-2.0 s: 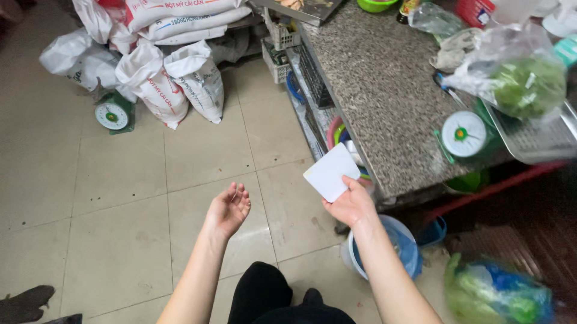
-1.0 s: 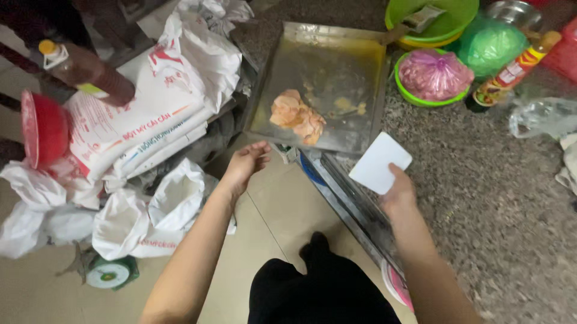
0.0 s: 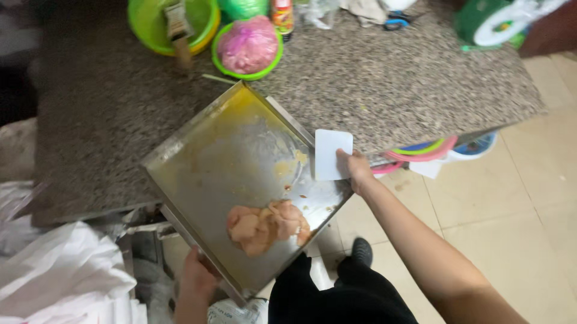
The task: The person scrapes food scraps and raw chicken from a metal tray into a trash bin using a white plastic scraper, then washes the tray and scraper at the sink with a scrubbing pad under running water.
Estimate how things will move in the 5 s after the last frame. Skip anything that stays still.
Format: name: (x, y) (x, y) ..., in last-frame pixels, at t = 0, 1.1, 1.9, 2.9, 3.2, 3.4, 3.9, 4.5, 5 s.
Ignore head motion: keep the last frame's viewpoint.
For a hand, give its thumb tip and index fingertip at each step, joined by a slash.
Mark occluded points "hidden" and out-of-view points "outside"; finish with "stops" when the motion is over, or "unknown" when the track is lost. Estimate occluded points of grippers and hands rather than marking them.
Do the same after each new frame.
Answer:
white plastic scraper: (334, 155) (558, 213) (568, 179) (447, 140) (515, 123) (561, 109) (415, 117) (521, 69) (400, 69)
square metal tray: (248, 187) (384, 146) (423, 137) (443, 125) (447, 126) (440, 127) (441, 126) (447, 132) (454, 126)
pile of raw chicken scraps: (267, 227) (440, 167) (481, 156) (417, 148) (404, 152) (399, 151) (390, 152) (399, 154) (403, 150)
left hand: (196, 244)/(210, 239) (439, 220)/(441, 217) (498, 217)/(488, 213) (390, 141)/(386, 139) (390, 140)/(388, 120) (387, 119)/(386, 116) (389, 117)/(383, 103) stops
right hand: (339, 152)/(337, 153) outside/(563, 211) outside/(576, 176) (455, 153)/(453, 142) (511, 135)/(515, 138) (547, 122)/(564, 122) (429, 125)/(428, 125) (511, 83)/(522, 81) (411, 74)/(403, 72)

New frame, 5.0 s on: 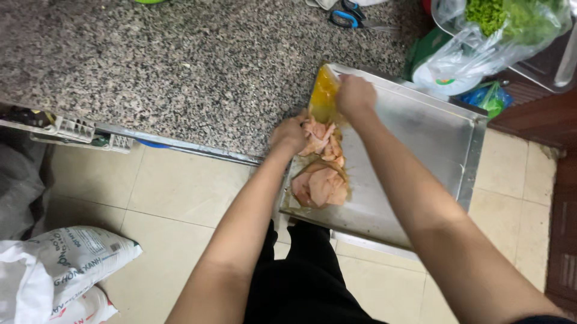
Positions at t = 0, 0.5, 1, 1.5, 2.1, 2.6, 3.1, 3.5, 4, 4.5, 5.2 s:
white plastic scraper: (336, 78) (332, 111) (343, 156) (351, 154) (377, 168) (440, 151) (432, 214) (441, 218) (357, 187) (454, 217) (392, 172)
pile of raw chicken scraps: (320, 168) (322, 168) (318, 182) (318, 184) (313, 182) (309, 186) (317, 176) (320, 176) (318, 175) (321, 177) (316, 178)
left hand: (306, 131)/(307, 113) (311, 131)/(310, 110) (303, 128)/(308, 108) (301, 126)/(303, 108) (300, 126)/(303, 107) (297, 128)/(302, 107) (301, 123)/(308, 103) stops
right hand: (345, 88)/(339, 83) (338, 121)/(324, 107) (350, 167)/(336, 151) (355, 163)/(346, 153) (386, 189)/(383, 173) (456, 169)/(445, 150) (437, 230)/(457, 225) (445, 232)/(458, 227) (355, 199)/(378, 189) (450, 231)/(468, 220) (391, 184)/(411, 172)

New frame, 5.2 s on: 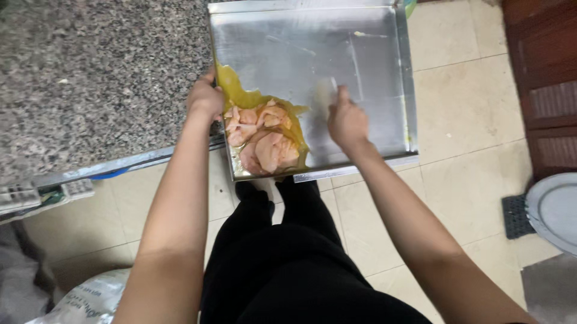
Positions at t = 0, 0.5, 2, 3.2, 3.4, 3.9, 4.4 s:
white plastic scraper: (327, 95) (359, 42) (564, 96) (475, 83) (441, 98) (389, 105) (375, 105)
square metal tray: (313, 88) (316, 90) (459, 127) (436, 122) (442, 127) (434, 131) (434, 124)
pile of raw chicken scraps: (262, 138) (262, 145) (383, 110) (383, 102) (386, 107) (373, 104) (368, 99)
left hand: (217, 90)/(215, 67) (194, 134)/(187, 127) (407, 186)/(399, 171) (401, 159)/(395, 150) (398, 161)/(391, 153) (396, 159)/(382, 155) (398, 156)/(391, 153)
right hand: (331, 107)/(344, 85) (364, 37)/(368, 31) (576, 92)/(572, 83) (487, 75)/(479, 78) (445, 93)/(443, 96) (395, 105)/(391, 105) (378, 103)/(374, 104)

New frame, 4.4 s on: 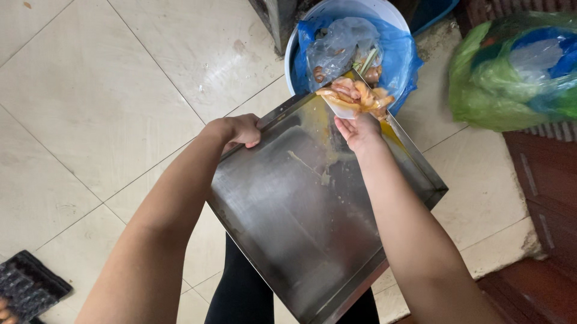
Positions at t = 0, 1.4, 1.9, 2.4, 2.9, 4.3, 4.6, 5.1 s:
white plastic scraper: (347, 104) (381, 141) (341, 102) (351, 95) (406, 169) (352, 83) (380, 114) (332, 124)
square metal tray: (325, 196) (332, 204) (338, 202) (333, 199) (334, 189) (346, 188) (347, 189) (345, 184)
pile of raw chicken scraps: (356, 95) (353, 77) (352, 73) (364, 35) stops
left hand: (250, 144)/(259, 137) (253, 136)/(258, 132) (258, 141)/(263, 136) (254, 140)/(252, 141) (254, 132)/(258, 130) (256, 137)/(258, 135) stops
right hand: (350, 108)/(349, 105) (391, 144)/(385, 142) (350, 100)/(343, 101) (363, 101)/(359, 104) (416, 166)/(410, 169) (362, 79)/(358, 82) (389, 120)/(389, 112) (340, 134)/(329, 124)

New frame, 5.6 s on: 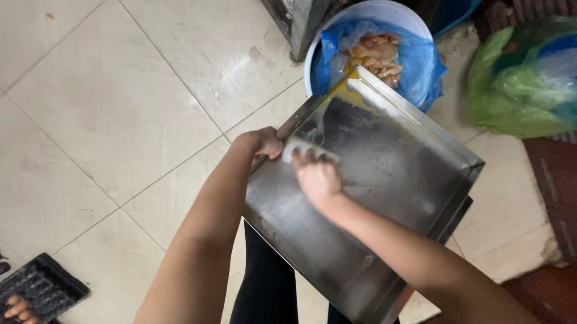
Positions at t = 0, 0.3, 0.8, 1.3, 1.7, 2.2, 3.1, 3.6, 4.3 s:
white plastic scraper: (308, 152) (362, 90) (364, 104) (410, 171) (398, 150) (367, 102) (349, 83) (376, 59) (404, 152)
square metal tray: (361, 193) (364, 195) (367, 198) (359, 205) (358, 204) (371, 197) (391, 186) (377, 201) (362, 202)
left hand: (272, 156)/(275, 156) (273, 157)/(276, 153) (276, 161)/(279, 159) (274, 162)/(276, 160) (274, 162)/(276, 160) (277, 162)/(278, 160) (279, 161)/(277, 156) (276, 165)/(276, 163) (276, 196)/(281, 188)
right hand: (309, 169)/(301, 150) (357, 94)/(358, 96) (362, 109)/(359, 106) (428, 175)/(414, 167) (417, 157)/(400, 147) (371, 110)/(367, 107) (352, 91)/(353, 87) (383, 72)/(381, 62) (414, 155)/(406, 147)

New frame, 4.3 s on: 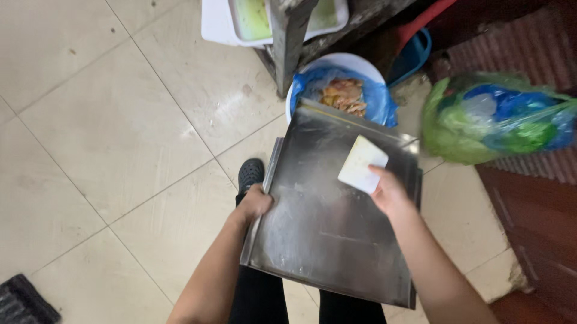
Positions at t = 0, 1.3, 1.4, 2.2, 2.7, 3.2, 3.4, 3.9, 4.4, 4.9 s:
white plastic scraper: (363, 165) (420, 182) (391, 164) outside outside outside outside outside outside outside
square metal tray: (335, 202) (268, 147) (250, 128) outside outside outside outside outside outside outside
left hand: (269, 199)/(273, 194) (99, 171)/(100, 167) (80, 155)/(85, 150) (166, 5)/outside outside outside outside outside outside outside
right hand: (370, 166)/(365, 161) (436, 191)/(445, 170) (407, 173)/(418, 154) outside outside outside outside outside outside outside

